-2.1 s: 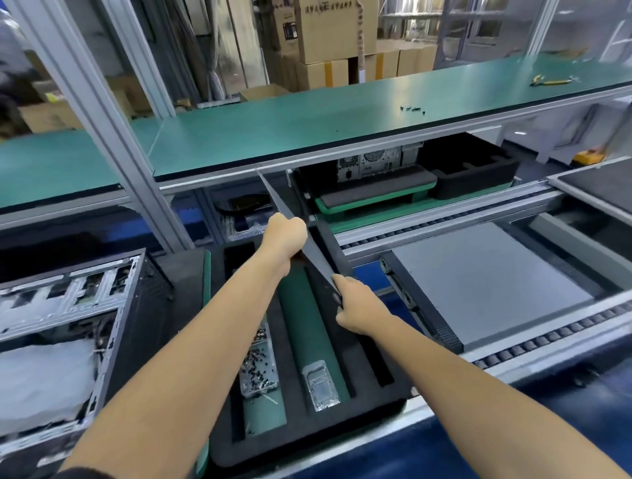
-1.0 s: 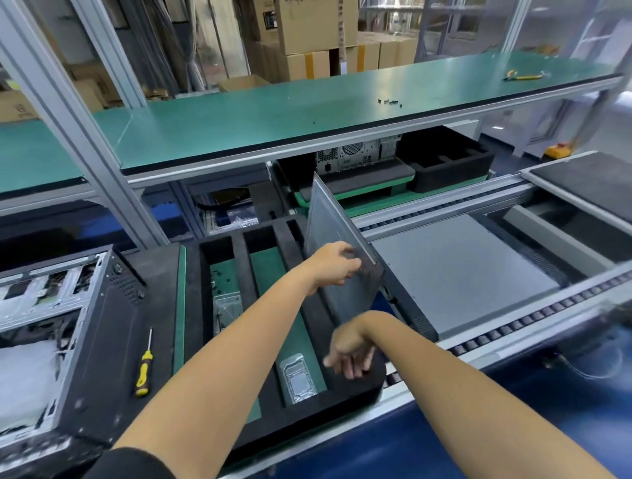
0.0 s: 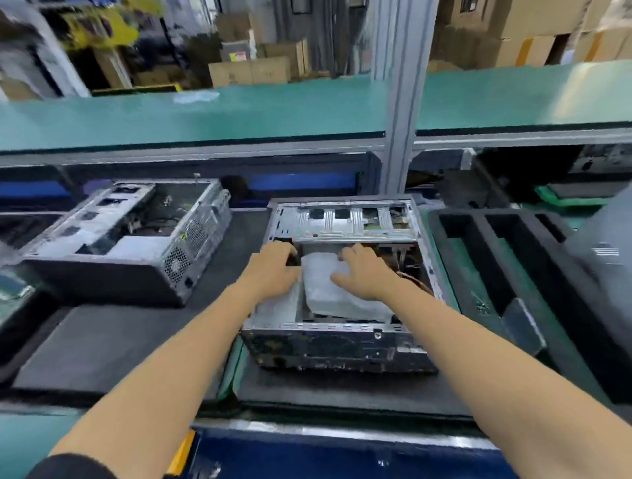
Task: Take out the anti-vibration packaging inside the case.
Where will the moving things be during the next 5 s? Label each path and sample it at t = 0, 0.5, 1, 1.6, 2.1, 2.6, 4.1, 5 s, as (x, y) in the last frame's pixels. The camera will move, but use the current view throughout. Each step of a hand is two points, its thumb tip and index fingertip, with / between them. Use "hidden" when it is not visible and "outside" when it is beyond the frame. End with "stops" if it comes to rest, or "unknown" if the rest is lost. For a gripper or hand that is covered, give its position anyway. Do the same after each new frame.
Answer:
white cushioning packaging bag: (338, 291) (348, 303) (343, 261) (257, 257) (192, 308) (22, 388) outside outside
left hand: (296, 267)/(294, 253) (327, 267)/(319, 262) (318, 212)/(312, 218) (231, 230)/(229, 215) (152, 288)/(164, 279) outside outside outside
right hand: (332, 272)/(341, 255) (332, 316)/(336, 271) (319, 251)/(328, 238) (234, 246)/(266, 210) (193, 289)/(233, 277) (52, 357)/(71, 345) outside outside

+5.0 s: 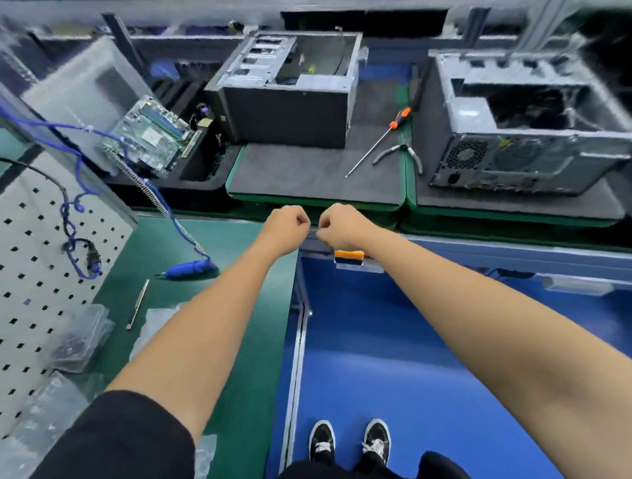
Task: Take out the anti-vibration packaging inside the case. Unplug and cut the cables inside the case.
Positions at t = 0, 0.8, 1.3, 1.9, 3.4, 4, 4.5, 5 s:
black internal cable bundle: (561, 117) (561, 117) (561, 117) (561, 117) (561, 117) (577, 114) (571, 123) (574, 120)
left hand: (302, 222)/(308, 225) (409, 104)/(409, 98) (469, 63)/(467, 56) (506, 64)/(501, 68) (504, 66)/(502, 68) (569, 87)/(567, 99) (564, 101)/(570, 104) (581, 93)/(580, 96)
right hand: (326, 231)/(326, 240) (504, 92)/(498, 97) (535, 79)/(536, 65) (538, 67)/(540, 70) (551, 58)/(548, 62) (579, 57)/(577, 56) (576, 60)/(575, 59) (575, 61)/(576, 59)

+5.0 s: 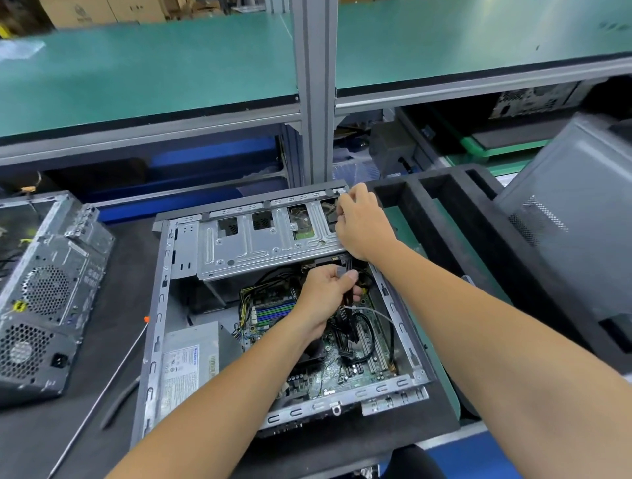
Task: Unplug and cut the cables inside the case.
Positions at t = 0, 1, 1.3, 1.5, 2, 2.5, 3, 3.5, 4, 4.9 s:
left hand: (355, 272)/(353, 280) (353, 270)/(356, 281) (354, 259)/(357, 265) (354, 259)/(357, 264) (350, 259)/(354, 263) (353, 261)/(358, 267) (348, 259)/(353, 266) stops
right hand: (342, 213)/(344, 207) (341, 215)/(343, 208) (340, 215)/(344, 209) (341, 216)/(345, 209) (339, 216)/(343, 208) (339, 215)/(343, 208) (345, 212)/(343, 209) (348, 215)/(340, 198) (349, 215)/(345, 186) (342, 204)/(346, 199)

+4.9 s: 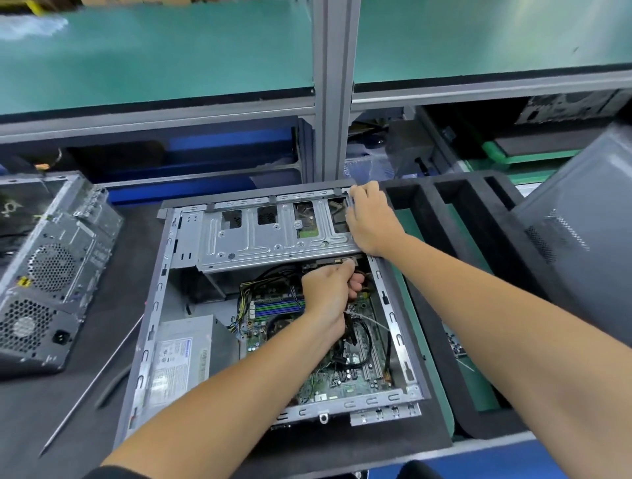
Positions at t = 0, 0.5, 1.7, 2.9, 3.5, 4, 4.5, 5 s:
black internal cable bundle: (352, 334) (352, 332) (339, 339) (349, 334) (349, 340) (344, 338) (347, 339) (344, 343)
left hand: (351, 262)/(357, 270) (351, 261)/(356, 267) (335, 288)/(325, 310) (355, 302)/(338, 297) (340, 291)/(346, 289) (338, 293)/(342, 295) (339, 290)/(346, 291) (338, 297)/(342, 299)

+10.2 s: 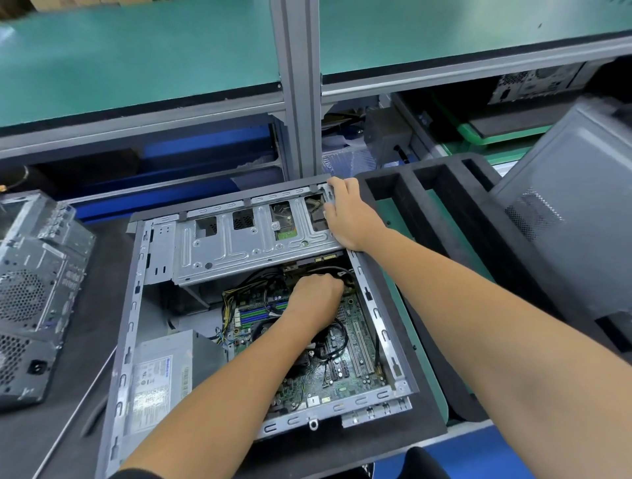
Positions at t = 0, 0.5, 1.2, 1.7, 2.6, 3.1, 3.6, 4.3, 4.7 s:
left hand: (319, 295)/(327, 298) (322, 294)/(325, 296) (320, 296)/(326, 301) (326, 300)/(329, 299) (270, 282)/(280, 286) (278, 283)/(258, 296) (262, 284)/(259, 295) (266, 286)/(259, 294) (261, 288)/(268, 289)

